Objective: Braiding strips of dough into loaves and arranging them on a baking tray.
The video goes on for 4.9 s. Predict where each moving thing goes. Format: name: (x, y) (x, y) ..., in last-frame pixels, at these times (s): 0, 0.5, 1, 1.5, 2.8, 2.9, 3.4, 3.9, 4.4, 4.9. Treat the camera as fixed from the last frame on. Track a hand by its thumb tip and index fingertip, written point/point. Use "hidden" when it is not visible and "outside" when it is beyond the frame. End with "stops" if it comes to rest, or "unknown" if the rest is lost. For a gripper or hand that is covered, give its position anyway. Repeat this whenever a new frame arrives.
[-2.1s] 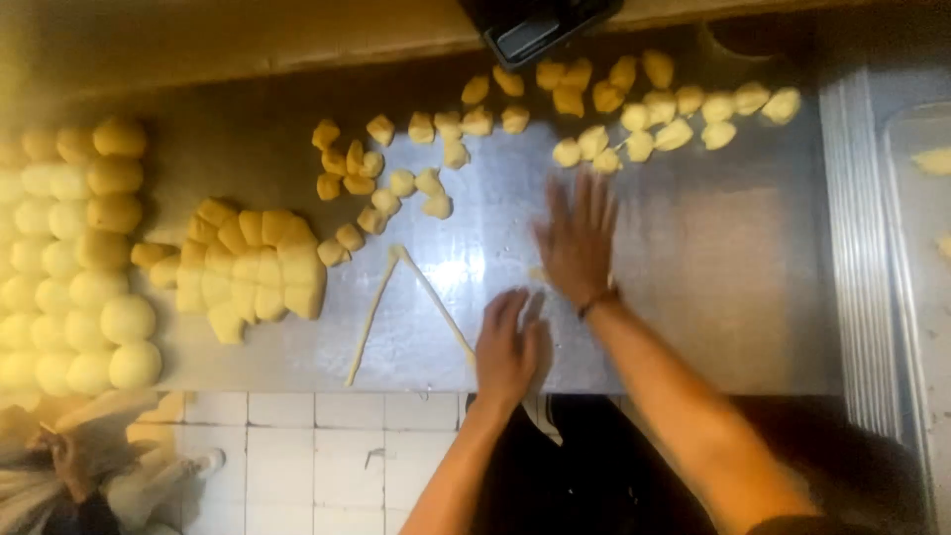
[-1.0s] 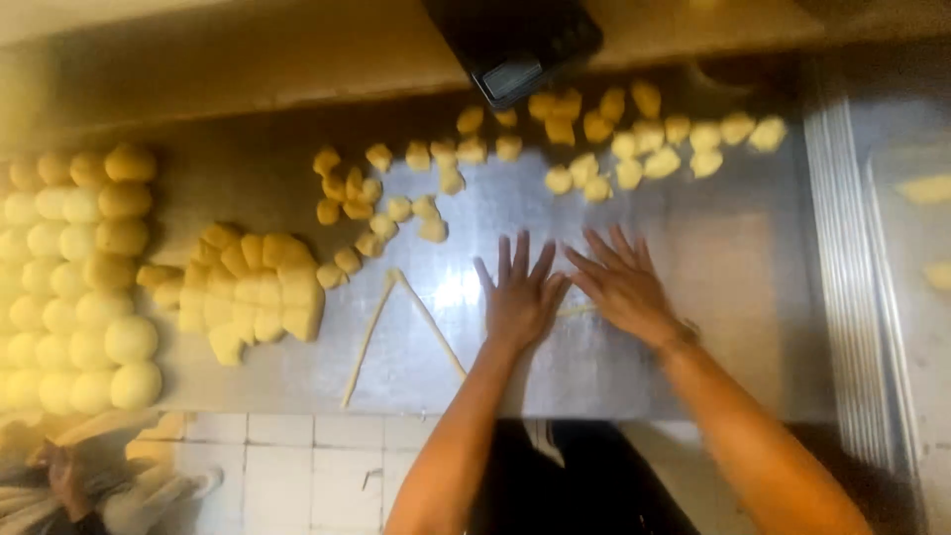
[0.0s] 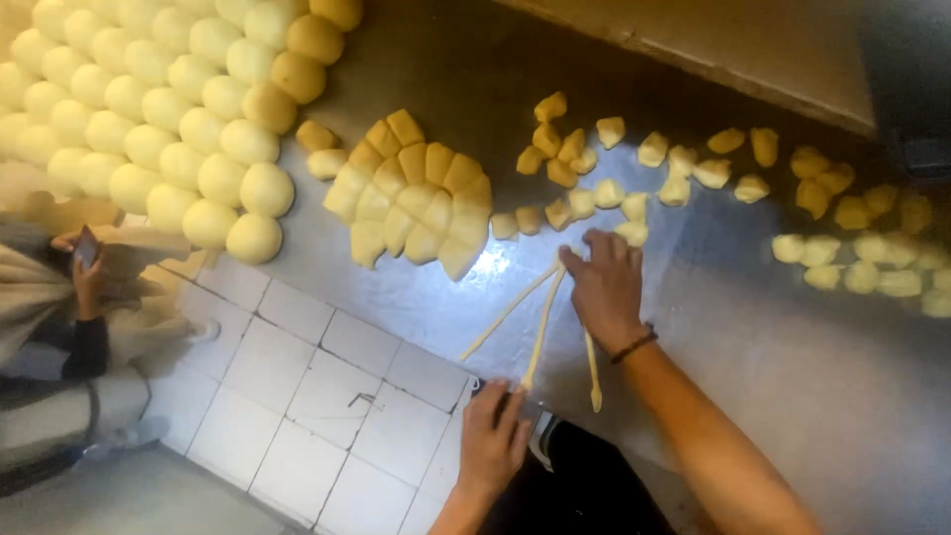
dough piece: (632, 233) (704, 349) (700, 409) (781, 376) (732, 351) (686, 316) (638, 314) (646, 313) stops
dough piece: (675, 190) (675, 190) (675, 190) (675, 190) (675, 190) (675, 190) (675, 190) (858, 449) (820, 376) (857, 381)
left hand: (524, 421)/(520, 390) (498, 379)/(487, 354) (611, 389)/(608, 359) (741, 373)/(791, 341) (673, 382)/(692, 345) (647, 376)/(659, 338) (604, 394)/(616, 357) (605, 324)/(613, 296) (623, 405)/(625, 372) (810, 383)/(861, 346)
right hand: (581, 266)/(569, 249) (697, 360)/(712, 320) (664, 426)/(720, 383) (780, 387)/(824, 343) (784, 352)/(786, 340) (742, 313)/(742, 299) (675, 216)/(699, 178) (862, 458)/(913, 432) (799, 385)/(864, 357) (861, 343)/(932, 309)

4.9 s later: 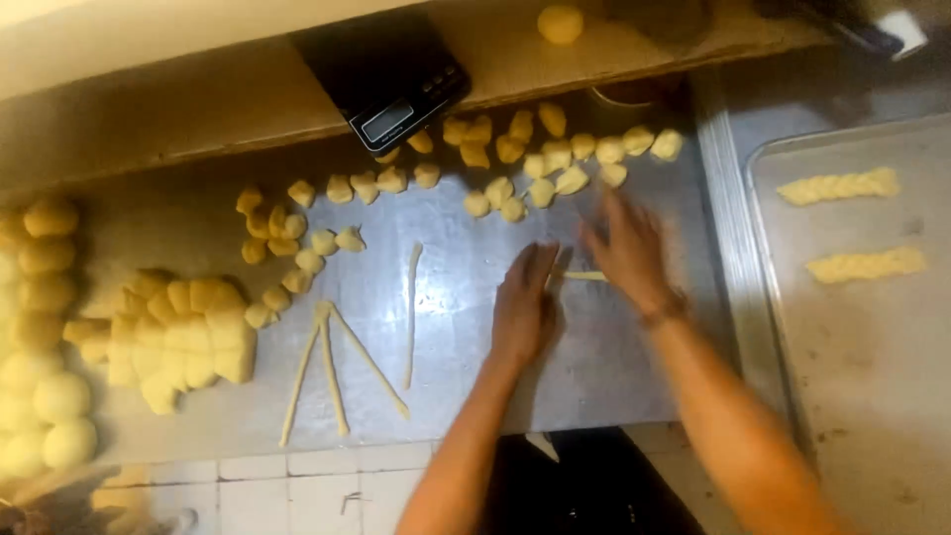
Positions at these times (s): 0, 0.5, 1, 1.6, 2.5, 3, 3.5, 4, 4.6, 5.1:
dough piece: (582, 275) (581, 307) (566, 298) (467, 291) (461, 306) stops
dough piece: (349, 239) (349, 239) (349, 239) (349, 239) (422, 231) (597, 284) (605, 280) (616, 339) (621, 327) (517, 321)
left hand: (545, 299)/(555, 250) (560, 301)/(543, 266) (547, 266)/(534, 232) (503, 362)/(482, 338) (516, 416)/(504, 376) (487, 394)/(467, 364) (567, 312)/(568, 267) (577, 325)/(569, 289) (607, 285)/(606, 251) (504, 387)/(488, 347)
right hand: (580, 241)/(604, 186) (583, 285)/(580, 250) (564, 267)/(564, 227) (471, 244)/(458, 240) (441, 237)/(435, 214) (585, 247)/(628, 203) (598, 218)/(626, 175) (654, 324)/(653, 294) (630, 294)/(636, 257) (554, 282)/(547, 269)

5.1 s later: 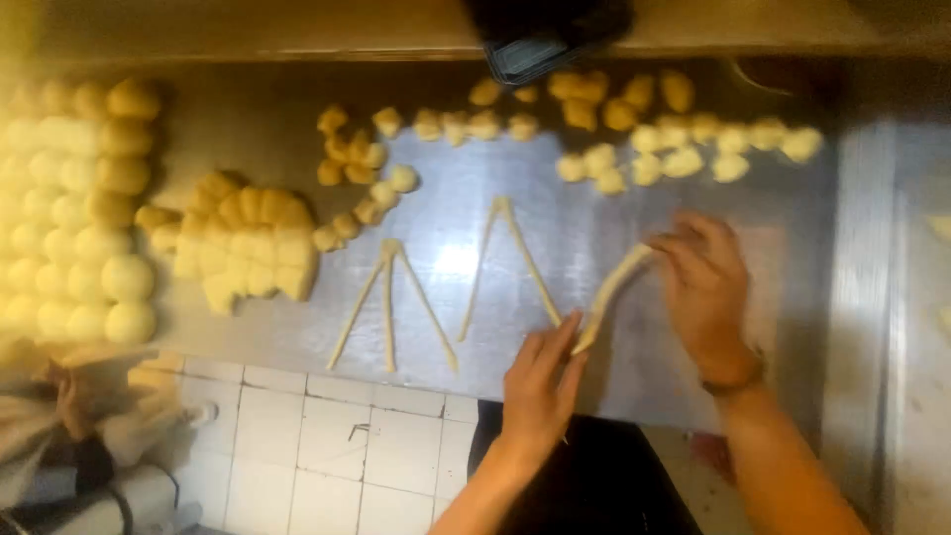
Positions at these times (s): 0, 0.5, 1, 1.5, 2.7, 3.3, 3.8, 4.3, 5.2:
dough piece: (609, 288) (505, 282) (505, 272) stops
dough piece: (572, 166) (572, 166) (564, 219) (696, 303) (697, 363) (686, 375) (686, 340) (602, 262) (618, 254)
dough piece: (609, 181) (609, 181) (609, 181) (609, 181) (609, 181) (609, 181) (609, 181) (609, 181) (696, 297)
left hand: (582, 353)/(576, 309) (522, 374)/(513, 339) (520, 359)/(511, 324) (565, 355)/(556, 318) (702, 340)/(696, 291) (677, 368)/(683, 323) (614, 330)/(635, 288) (582, 342)/(591, 307) (573, 324)/(564, 288)
right hand: (656, 256)/(653, 241) (513, 211)/(497, 197) (573, 216)/(589, 172) (687, 278)/(745, 235) (724, 318)/(728, 282) (682, 365)/(707, 322) (747, 329)/(748, 318) (644, 226)/(628, 207) (693, 273)/(749, 232)

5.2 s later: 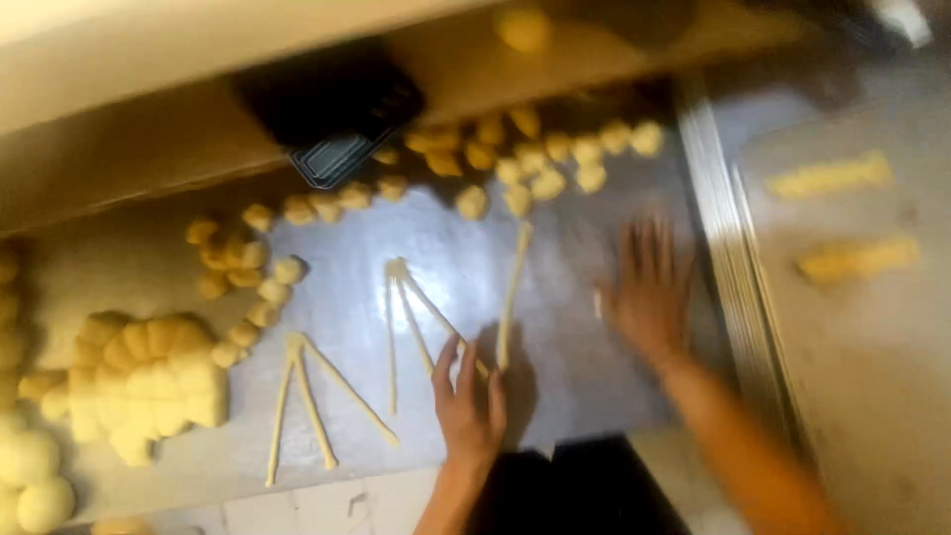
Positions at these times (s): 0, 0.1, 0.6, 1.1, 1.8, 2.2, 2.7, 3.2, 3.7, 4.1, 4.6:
dough piece: (602, 303) (600, 283) (616, 271) (620, 317) (689, 373) (637, 352) (621, 370) (623, 372) (619, 329) (552, 279) (575, 312)
left hand: (490, 372)/(467, 342) (500, 363)/(480, 332) (582, 295)/(599, 246) (604, 320)/(594, 282) (639, 367)/(683, 328) (582, 351)/(590, 331) (609, 384)/(604, 332) (616, 351)/(609, 304) (561, 341)/(558, 298) (607, 341)/(595, 313) (618, 393)/(619, 357)
right hand: (591, 282)/(626, 231) (598, 256)/(635, 205) (621, 235)/(648, 178) (632, 328)/(646, 293) (706, 395)/(723, 349) (700, 383)/(700, 367) (617, 373)/(628, 328) (609, 355)/(627, 304) (672, 303)/(668, 288) (546, 233)/(531, 226) (506, 218)/(492, 202)

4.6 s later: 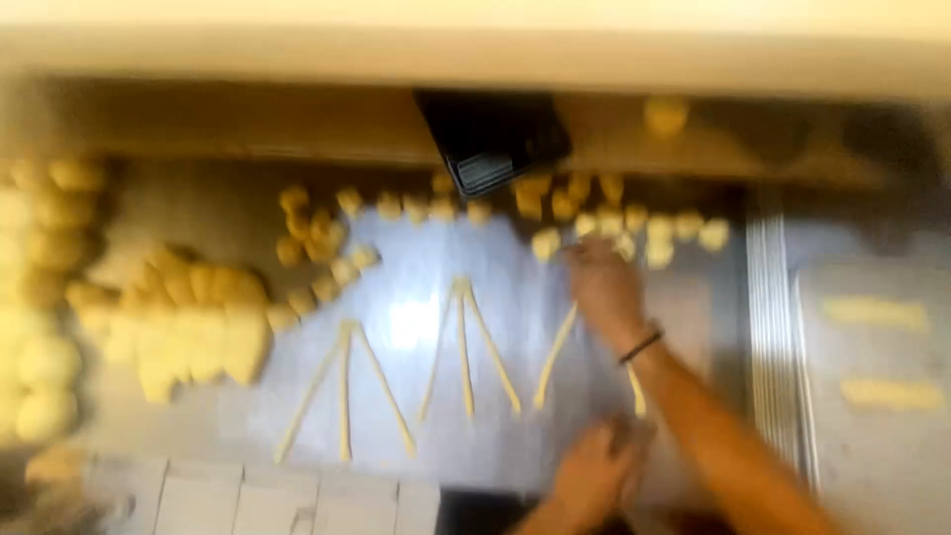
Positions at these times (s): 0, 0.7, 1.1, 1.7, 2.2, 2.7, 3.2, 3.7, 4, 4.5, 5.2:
dough strip: (311, 394) (311, 394) (311, 394) (311, 394) (311, 394) (311, 394) (311, 394) (311, 394) (311, 394) (311, 394) (279, 363)
dough strip: (385, 386) (385, 386) (385, 386) (385, 386) (385, 386) (385, 386) (385, 386) (385, 386) (385, 386) (385, 386) (340, 368)
dough piece: (547, 244) (616, 364) (656, 435) (663, 493) (649, 454) (619, 495) (627, 446) (630, 420) (580, 353) stops
left hand: (635, 463)/(645, 427) (546, 424)/(549, 408) (570, 469)/(570, 433) (551, 450)/(542, 414) (578, 455)/(601, 437) (620, 515)/(598, 449) (622, 437)/(601, 376) (577, 448)/(576, 436) (592, 422)/(579, 420) (515, 476)/(520, 446) (237, 378)/(235, 373)
right hand: (577, 267)/(567, 250) (651, 441)/(651, 420) (652, 421)/(700, 383) (617, 461)/(660, 419) (706, 489)/(702, 458) (622, 498)/(660, 449) (637, 437)/(668, 394) (682, 401)/(681, 387) (592, 292)/(583, 283) (593, 290)/(577, 278) (305, 421)/(339, 388)

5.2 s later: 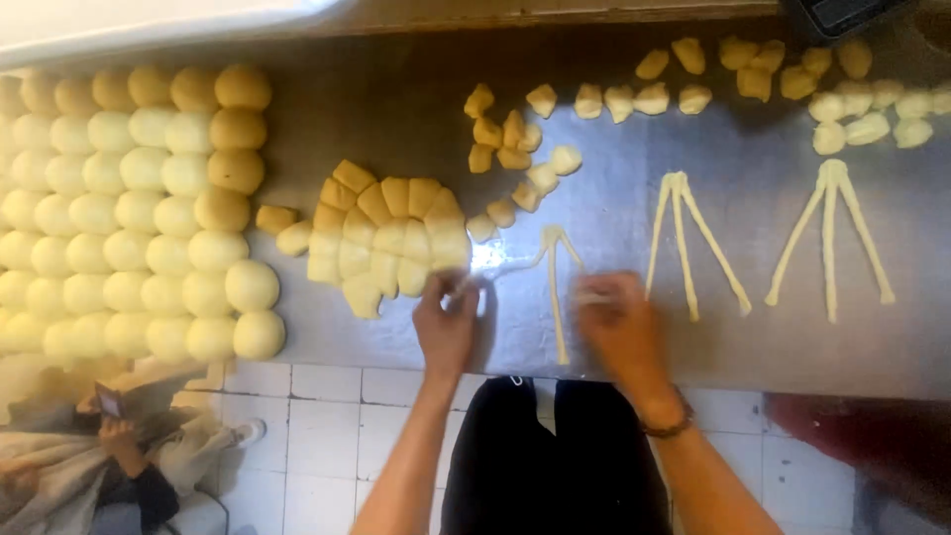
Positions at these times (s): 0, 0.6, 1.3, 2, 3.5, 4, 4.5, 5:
dough strip: (556, 300) (601, 220) (588, 254) (548, 260) (542, 260) (537, 262) (536, 254) (515, 288)
dough strip: (502, 269) (596, 267) (505, 267) hidden hidden hidden hidden hidden
dough strip: (580, 267) (494, 273) (575, 278) hidden hidden hidden hidden hidden
left hand: (475, 284)/(467, 281) (532, 298)/(531, 268) (536, 312)/(529, 275) (541, 327)/(540, 302) (522, 305)/(521, 302) (517, 314)/(505, 302) (525, 319)/(522, 298) (498, 301)/(486, 299)
right hand: (569, 318)/(590, 286) (641, 212)/(644, 210) (616, 265)/(627, 257) (586, 279)/(594, 274) (549, 296)/(554, 289) (555, 326)/(537, 310) (583, 233)/(555, 222) (585, 276)/(581, 259)

